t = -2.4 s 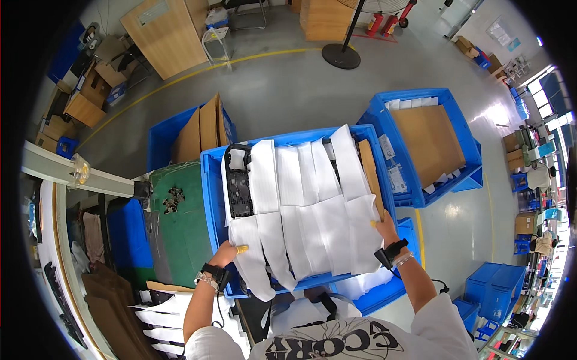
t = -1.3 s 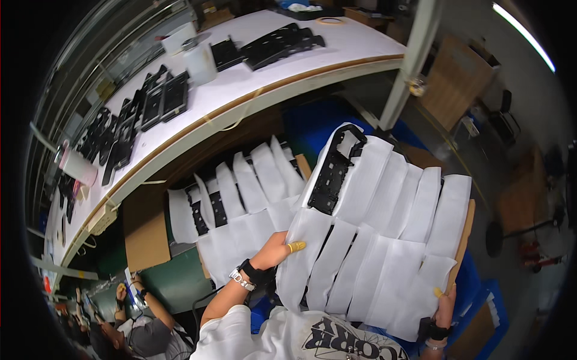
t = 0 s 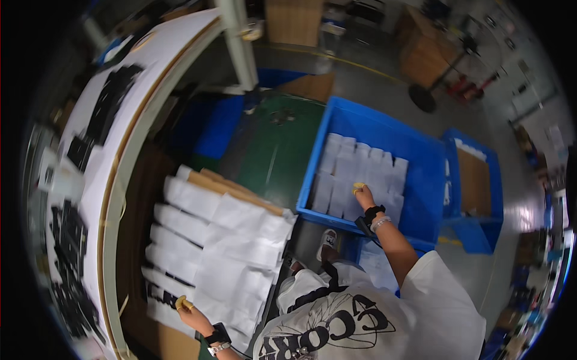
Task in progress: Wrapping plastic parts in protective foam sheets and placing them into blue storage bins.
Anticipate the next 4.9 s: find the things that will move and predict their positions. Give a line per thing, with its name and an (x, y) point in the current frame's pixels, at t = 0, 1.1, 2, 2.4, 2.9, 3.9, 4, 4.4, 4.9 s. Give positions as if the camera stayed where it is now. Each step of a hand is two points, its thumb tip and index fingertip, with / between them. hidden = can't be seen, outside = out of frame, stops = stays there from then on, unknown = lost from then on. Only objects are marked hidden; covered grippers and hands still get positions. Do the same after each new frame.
cardboard tray of foam-wrapped parts: (361, 178) (357, 184) (347, 190) (352, 184) (351, 185) (356, 180) (363, 177) (366, 171) (370, 166)
left hand: (183, 301)/(183, 297) (306, 199)/(303, 199) (289, 215)/(283, 215) (293, 200)/(285, 192) (303, 200)/(291, 199) (311, 191)/(308, 184) (311, 188)/(309, 181) (311, 183)/(305, 171) (317, 176)/(313, 164)
right hand: (353, 188)/(352, 184) (390, 233)/(392, 233) (393, 230)/(390, 234) (390, 213)/(386, 225) (385, 211)/(394, 212) (396, 214)/(405, 212) (402, 213)/(410, 212) (408, 208)/(415, 204) (414, 207)/(418, 202)

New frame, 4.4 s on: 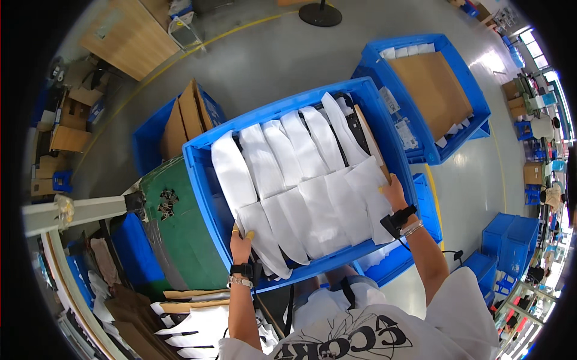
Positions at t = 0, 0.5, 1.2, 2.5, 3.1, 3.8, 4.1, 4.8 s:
cardboard tray of foam-wrapped parts: (302, 184) (303, 183) (292, 214) (233, 351) stops
left hand: (252, 234)/(238, 222) (251, 230)/(238, 217) (232, 277)/(215, 263) outside outside outside outside outside
right hand: (382, 188)/(388, 174) (388, 187)/(392, 173) (401, 189)/(397, 176) (225, 299)/(212, 286) (246, 354)/(242, 355) outside outside outside

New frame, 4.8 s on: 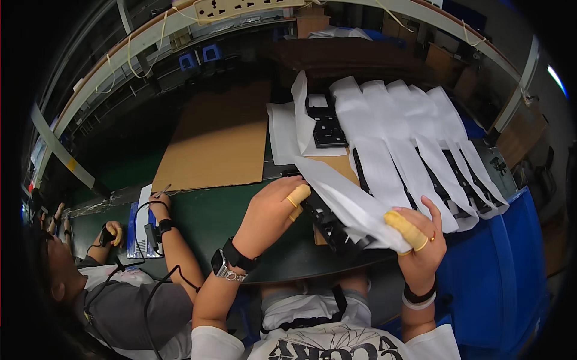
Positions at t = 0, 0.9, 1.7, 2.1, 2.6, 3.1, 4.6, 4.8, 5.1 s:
black plastic housing: (326, 219) (222, 201) (229, 198) (265, 178) (273, 168) (243, 195) (181, 207) (208, 209) (231, 216)
white foam sheet: (352, 202) (251, 182) (275, 207) stops
left hand: (296, 206)/(305, 192) (216, 257)/(201, 208) (224, 261)/(206, 213) (232, 174)/(254, 157) (228, 169)/(249, 157) (208, 209)/(217, 176) (194, 215)/(218, 204) (219, 226)/(242, 218) (236, 229)/(256, 240)
right hand: (393, 231)/(389, 218) (294, 271)/(284, 253) (294, 262)/(285, 242) (282, 272)/(281, 252) (277, 271)/(273, 244) (284, 273)/(283, 260) unknown

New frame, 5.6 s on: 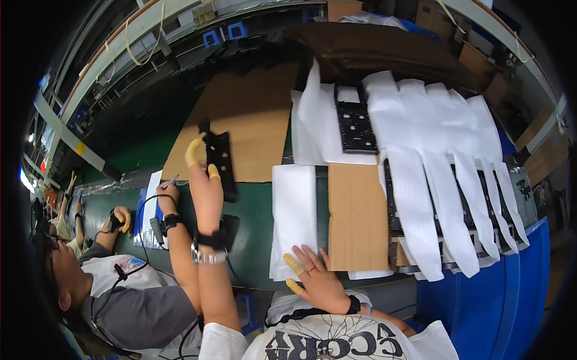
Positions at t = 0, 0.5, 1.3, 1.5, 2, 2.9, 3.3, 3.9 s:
black plastic housing: (219, 162) (125, 196) stops
white foam sheet: (294, 220) (294, 220) (294, 220) (294, 233) (298, 214) stops
black plastic housing: (355, 120) (355, 120) (300, 146) (260, 175) (269, 225) (277, 222) (260, 231) (294, 213)
white foam sheet: (323, 117) (323, 117) (309, 156) (249, 180) (258, 225) (258, 221) (238, 203) (238, 203)
left hand: (213, 166)/(210, 157) (343, 157)/(336, 124) (303, 176)/(292, 164) (250, 228)/(231, 212) (283, 280)/(270, 273) (268, 267)/(252, 251) (242, 254)/(237, 248) (261, 275)/(258, 250)
right hand: (291, 282)/(291, 258) (291, 282)/(290, 257) (294, 277)/(296, 266) (302, 266)/(306, 255) (308, 270)/(308, 257) (308, 269)/(311, 259) (315, 264)/(315, 239) (320, 266)/(317, 256)

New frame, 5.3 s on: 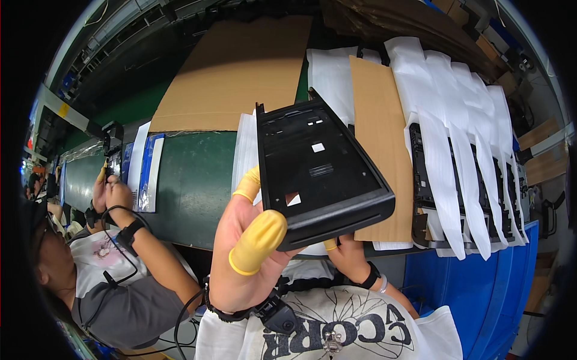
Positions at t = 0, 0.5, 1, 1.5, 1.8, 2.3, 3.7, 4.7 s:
black plastic housing: (316, 166) (298, 201) (254, 244) (292, 165) (305, 179) (287, 172) stops
thin strip of beige tape: hidden hidden hidden hidden hidden outside (336, 230) (382, 248)
left hand: (259, 222)/(267, 165) (213, 210)/(265, 167) (207, 240)/(254, 182) (259, 220)/(260, 184) (279, 221)/(268, 193) (251, 223)/(236, 197) (314, 216)/(245, 144) (316, 247)/(287, 198)
right hand: (325, 233)/(323, 223) (319, 233)/(320, 219) (317, 247)/(315, 237) (376, 295)/(368, 286) (521, 165)/(530, 138) unknown

